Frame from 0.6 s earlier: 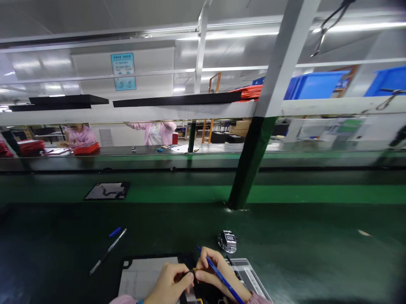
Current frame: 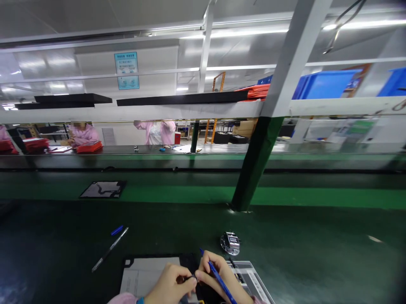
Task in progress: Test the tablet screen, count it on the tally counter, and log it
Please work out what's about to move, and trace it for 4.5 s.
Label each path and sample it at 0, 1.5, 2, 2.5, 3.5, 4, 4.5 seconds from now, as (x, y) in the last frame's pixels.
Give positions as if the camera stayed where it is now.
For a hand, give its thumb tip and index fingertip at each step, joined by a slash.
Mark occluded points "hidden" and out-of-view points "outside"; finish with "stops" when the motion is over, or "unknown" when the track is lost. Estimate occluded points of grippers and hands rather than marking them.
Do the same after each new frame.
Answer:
tablet screen panel: (164, 283) (164, 283) (160, 295) outside (158, 269) (157, 259) (160, 245)
blue pen: (218, 278) hidden (253, 300) (242, 283) (206, 287) (206, 269) (206, 251)
left hand: (196, 280)/(195, 297) (181, 265)/(185, 265) unknown

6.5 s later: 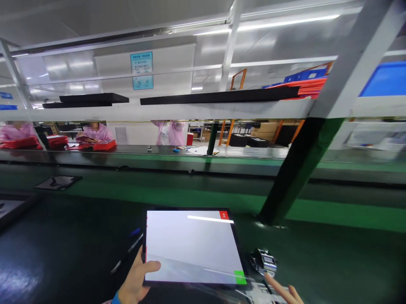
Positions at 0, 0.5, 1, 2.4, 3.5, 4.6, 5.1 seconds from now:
tablet screen panel: (192, 247) (192, 249) hidden (193, 247) (186, 240) hidden outside
blue pen: hidden hidden (272, 245) (262, 247) (283, 284) outside outside
clear protective film: hidden hidden (196, 251) (197, 190) hidden hidden hidden

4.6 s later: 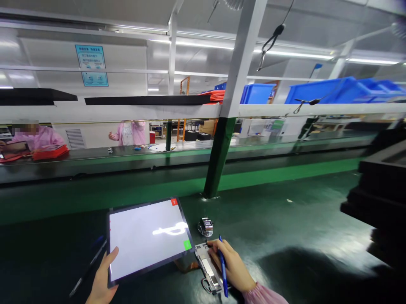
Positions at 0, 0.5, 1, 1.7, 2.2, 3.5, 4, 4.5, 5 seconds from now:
tablet screen panel: hidden outside outside outside outside hidden hidden (122, 195) (122, 195)
blue pen: (223, 266) outside outside outside (187, 289) hidden hidden hidden (153, 244)
right hand: (211, 245)/(213, 252) (204, 303)/outside (215, 291)/(200, 285) (189, 287)/outside (163, 269)/(168, 276) unknown

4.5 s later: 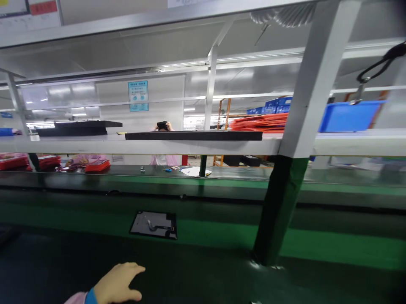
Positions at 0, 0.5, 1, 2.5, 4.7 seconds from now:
chrome tally counter: outside outside (242, 298) (112, 282) (214, 277)
left hand: (136, 294)/(147, 268) (126, 288)/(129, 282) (146, 293)/(152, 293) outside/(110, 264) (118, 291)/(110, 287)

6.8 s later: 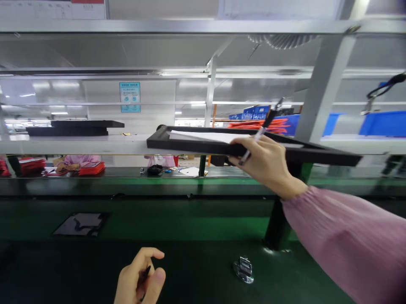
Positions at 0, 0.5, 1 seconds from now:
clear pen with black grip: (261, 132) outside (264, 302)
black tray with log sheet: (244, 144) (198, 274) (191, 252)
right hand: (229, 152)/(228, 143) outside outside

